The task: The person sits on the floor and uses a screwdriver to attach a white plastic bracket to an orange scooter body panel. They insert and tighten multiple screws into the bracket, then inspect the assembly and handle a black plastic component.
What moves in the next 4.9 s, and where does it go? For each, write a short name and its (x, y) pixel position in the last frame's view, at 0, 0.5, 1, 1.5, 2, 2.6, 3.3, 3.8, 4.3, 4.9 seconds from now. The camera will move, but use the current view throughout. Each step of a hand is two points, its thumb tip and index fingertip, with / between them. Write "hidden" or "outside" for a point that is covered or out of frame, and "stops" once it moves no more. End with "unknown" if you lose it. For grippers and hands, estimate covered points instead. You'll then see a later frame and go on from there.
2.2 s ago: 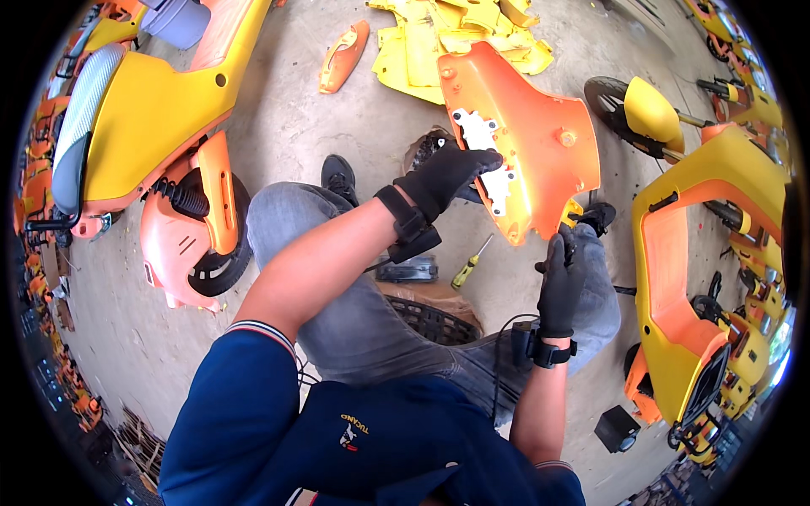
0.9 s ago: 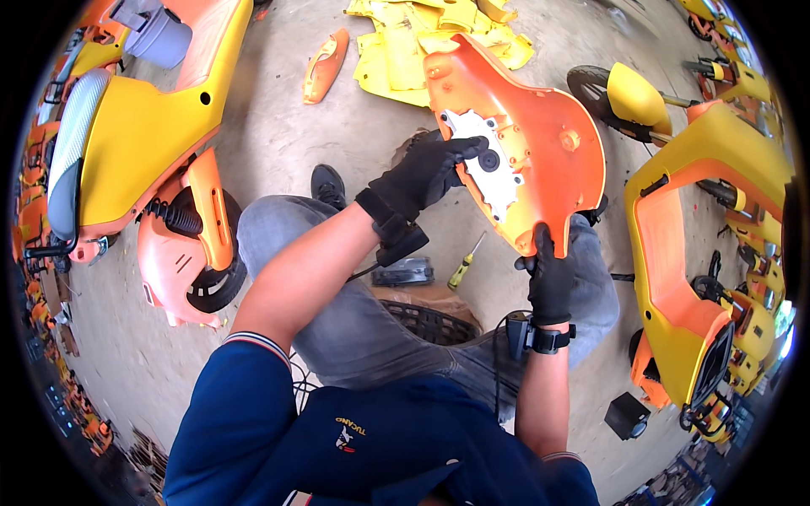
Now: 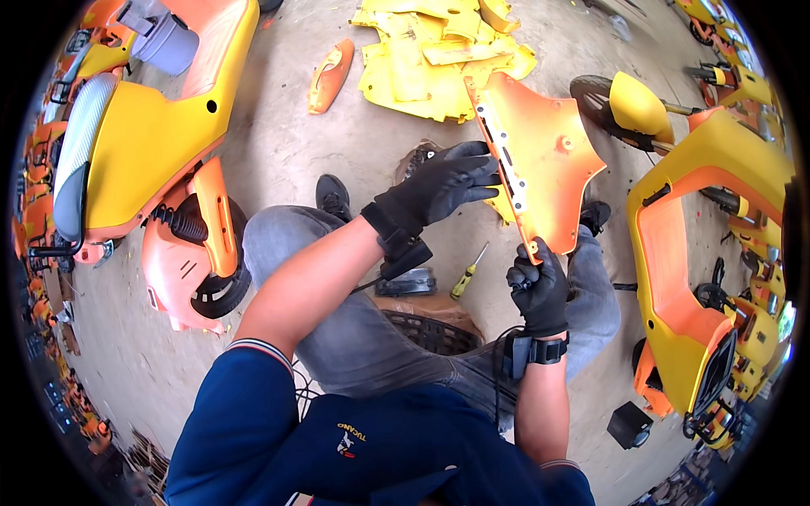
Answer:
orange scooter body panel with white bracket: (537, 158) (523, 147) (502, 150) (513, 164) (527, 178) (504, 151) (507, 144) (524, 154) (510, 154) (465, 132)
left hand: (482, 154)/(500, 153) (474, 134)/(498, 139) (494, 144)/(516, 150) (482, 163)/(492, 168) (423, 107)/(431, 100) (494, 207)/(496, 197) (464, 198)/(475, 175) (478, 144)/(481, 151) (477, 137)/(477, 131) (457, 114)/(450, 117)
right hand: (541, 242)/(532, 246) (544, 248)/(512, 230) (507, 249)/(494, 254) (519, 240)/(497, 227) (539, 236)/(519, 231) (504, 232)/(497, 240) (506, 216)/(505, 209) (500, 234)/(497, 222) (487, 235)/(482, 220) (490, 231)/(473, 230)

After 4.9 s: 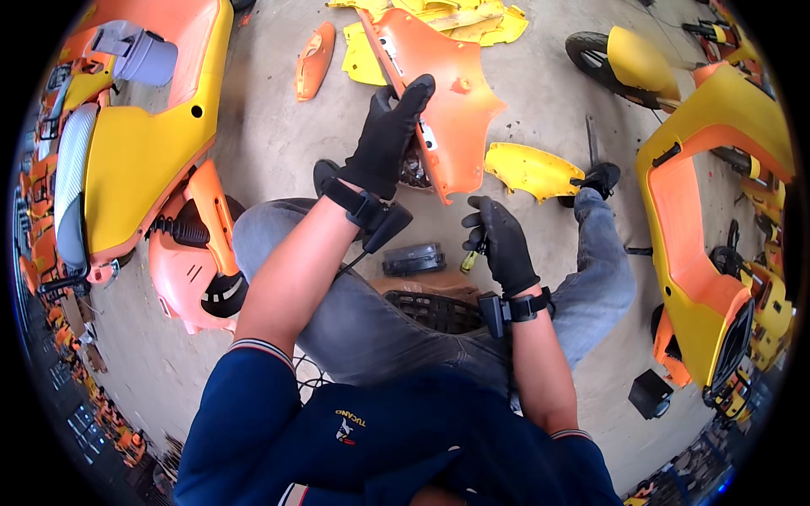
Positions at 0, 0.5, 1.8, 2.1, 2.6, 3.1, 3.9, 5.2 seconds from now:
orange scooter body panel with white bracket: (439, 101) (441, 112) (433, 81) (413, 47) (397, 44) stops
glossy black oval plastic component: hidden hidden hidden hidden hidden hidden (498, 191) (448, 148)
left hand: (433, 83)/(429, 86) (468, 109)/(466, 123) (495, 151)/(494, 142) (474, 143)/(469, 125) (509, 192)/(496, 175) (508, 183)/(494, 159) (431, 101)/(434, 99) (456, 124)/(458, 125)
right hand: (488, 203)/(470, 203) (481, 201)/(480, 206) (475, 133)/(470, 135) (437, 96)/(435, 101) (448, 147)/(448, 150) (427, 174)/(427, 167) (495, 198)/(492, 197) (459, 166)/(443, 167)

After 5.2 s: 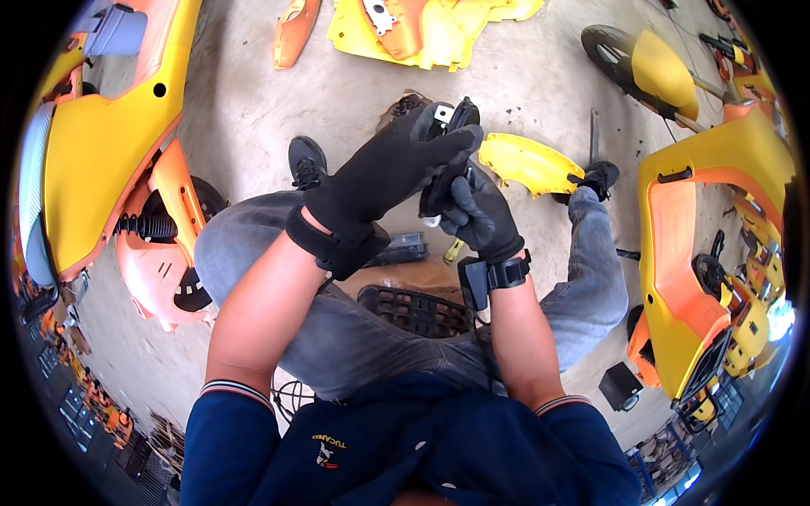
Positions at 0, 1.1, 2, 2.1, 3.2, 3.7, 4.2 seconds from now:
glossy black oval plastic component: (449, 154) (450, 138) (444, 130) (442, 127) (371, 78) (375, 79) (385, 85)
left hand: (467, 134)/(465, 127) (418, 76)/(482, 99) (407, 74)/(473, 89) (401, 70)/(470, 85) (301, 30)/(394, 22) (306, 31)/(400, 20) (317, 37)/(405, 33)
right hand: (461, 176)/(440, 172) (510, 166)/(490, 164) (453, 209)/(450, 210) (454, 209)/(450, 210) (446, 183)/(442, 184) (445, 185)/(445, 187) (456, 239)/(459, 233)

